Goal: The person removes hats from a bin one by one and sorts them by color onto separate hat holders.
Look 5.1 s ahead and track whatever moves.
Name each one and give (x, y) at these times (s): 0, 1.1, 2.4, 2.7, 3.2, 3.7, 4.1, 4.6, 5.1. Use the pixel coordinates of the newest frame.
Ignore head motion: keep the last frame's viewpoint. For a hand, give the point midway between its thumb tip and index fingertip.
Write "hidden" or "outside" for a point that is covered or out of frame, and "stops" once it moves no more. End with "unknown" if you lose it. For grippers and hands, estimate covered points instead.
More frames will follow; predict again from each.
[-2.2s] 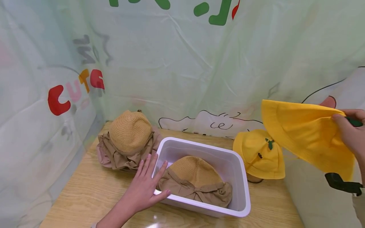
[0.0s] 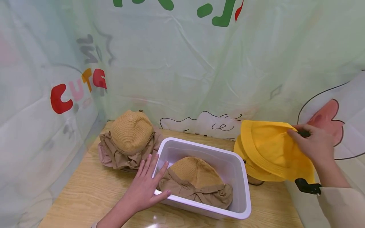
yellow bucket hat with green sprout: (278, 149) (266, 151) (264, 151) (262, 150) (260, 151) (259, 152) (259, 152) (263, 152) (262, 153)
left hand: (177, 176) (242, 153) (276, 147) (275, 147) (274, 147) (271, 149) (274, 153) (274, 147) (261, 142)
right hand: (298, 131) (286, 132) (290, 142) (287, 141) (285, 142) (285, 142) (284, 142) (284, 143) (282, 150)

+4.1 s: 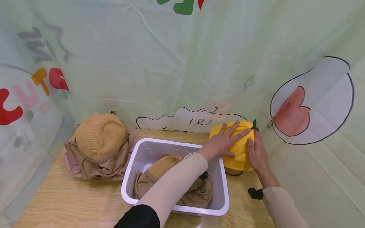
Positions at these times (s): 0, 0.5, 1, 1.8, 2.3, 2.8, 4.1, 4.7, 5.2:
straw hat with brown fabric brim: (163, 174) (163, 174) (163, 174) (163, 174) (163, 174) (163, 174) (178, 179) (178, 177) (179, 175)
left hand: (250, 144) (249, 139) (236, 136) (185, 147) (172, 162) (176, 171) (177, 164) (176, 167) (177, 164)
right hand: (259, 132) (259, 134) (257, 141) (225, 172) (218, 179) (216, 182) (217, 180) stops

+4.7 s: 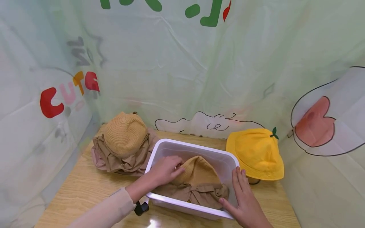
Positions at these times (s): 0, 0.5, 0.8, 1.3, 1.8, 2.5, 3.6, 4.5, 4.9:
straw hat with brown fabric brim: (193, 179) (196, 176) (194, 169) (188, 158) (170, 144) (143, 126) (102, 107) (106, 122) (111, 125)
left hand: (192, 168) (195, 164) (194, 161) (183, 148) (164, 136) (131, 120) (84, 104) (110, 122) (119, 130)
right hand: (235, 183) (235, 183) (235, 183) (235, 184) (235, 183) (234, 182) (232, 181) (159, 140) (138, 120)

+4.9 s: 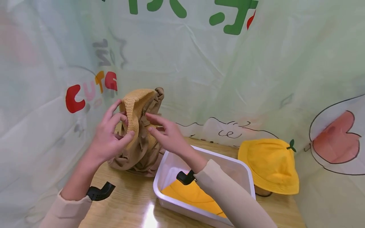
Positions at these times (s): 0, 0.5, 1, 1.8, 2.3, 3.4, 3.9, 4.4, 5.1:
straw hat with brown fabric brim: (138, 124) (139, 128) (138, 129) (140, 132) (134, 130) (138, 132) (138, 133) stops
left hand: (138, 129) (143, 128) (139, 115) (141, 119) (129, 111) (133, 114) (134, 116) (144, 115) (152, 122)
right hand: (156, 121) (150, 113) (146, 117) (149, 116) (158, 113) (162, 118) (162, 118) (156, 115) (153, 119)

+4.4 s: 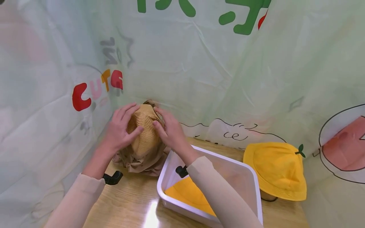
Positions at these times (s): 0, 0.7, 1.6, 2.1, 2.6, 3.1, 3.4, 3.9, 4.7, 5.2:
left hand: (149, 115) (157, 122) (161, 124) (162, 125) (135, 122) (134, 124) (132, 124) (153, 122) (159, 127) (157, 129)

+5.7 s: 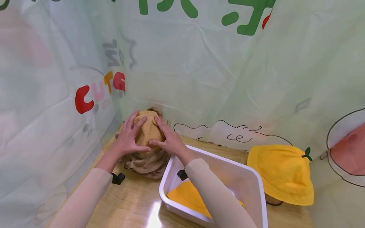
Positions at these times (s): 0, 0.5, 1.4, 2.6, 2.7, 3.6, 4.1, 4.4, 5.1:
left hand: (156, 133) (155, 133) (157, 136) (156, 135) (157, 134) (188, 173) (193, 184) (194, 188) (195, 190)
right hand: (161, 129) (161, 129) (160, 133) (165, 133) (170, 134) (207, 167) (219, 175) (225, 180) (223, 188)

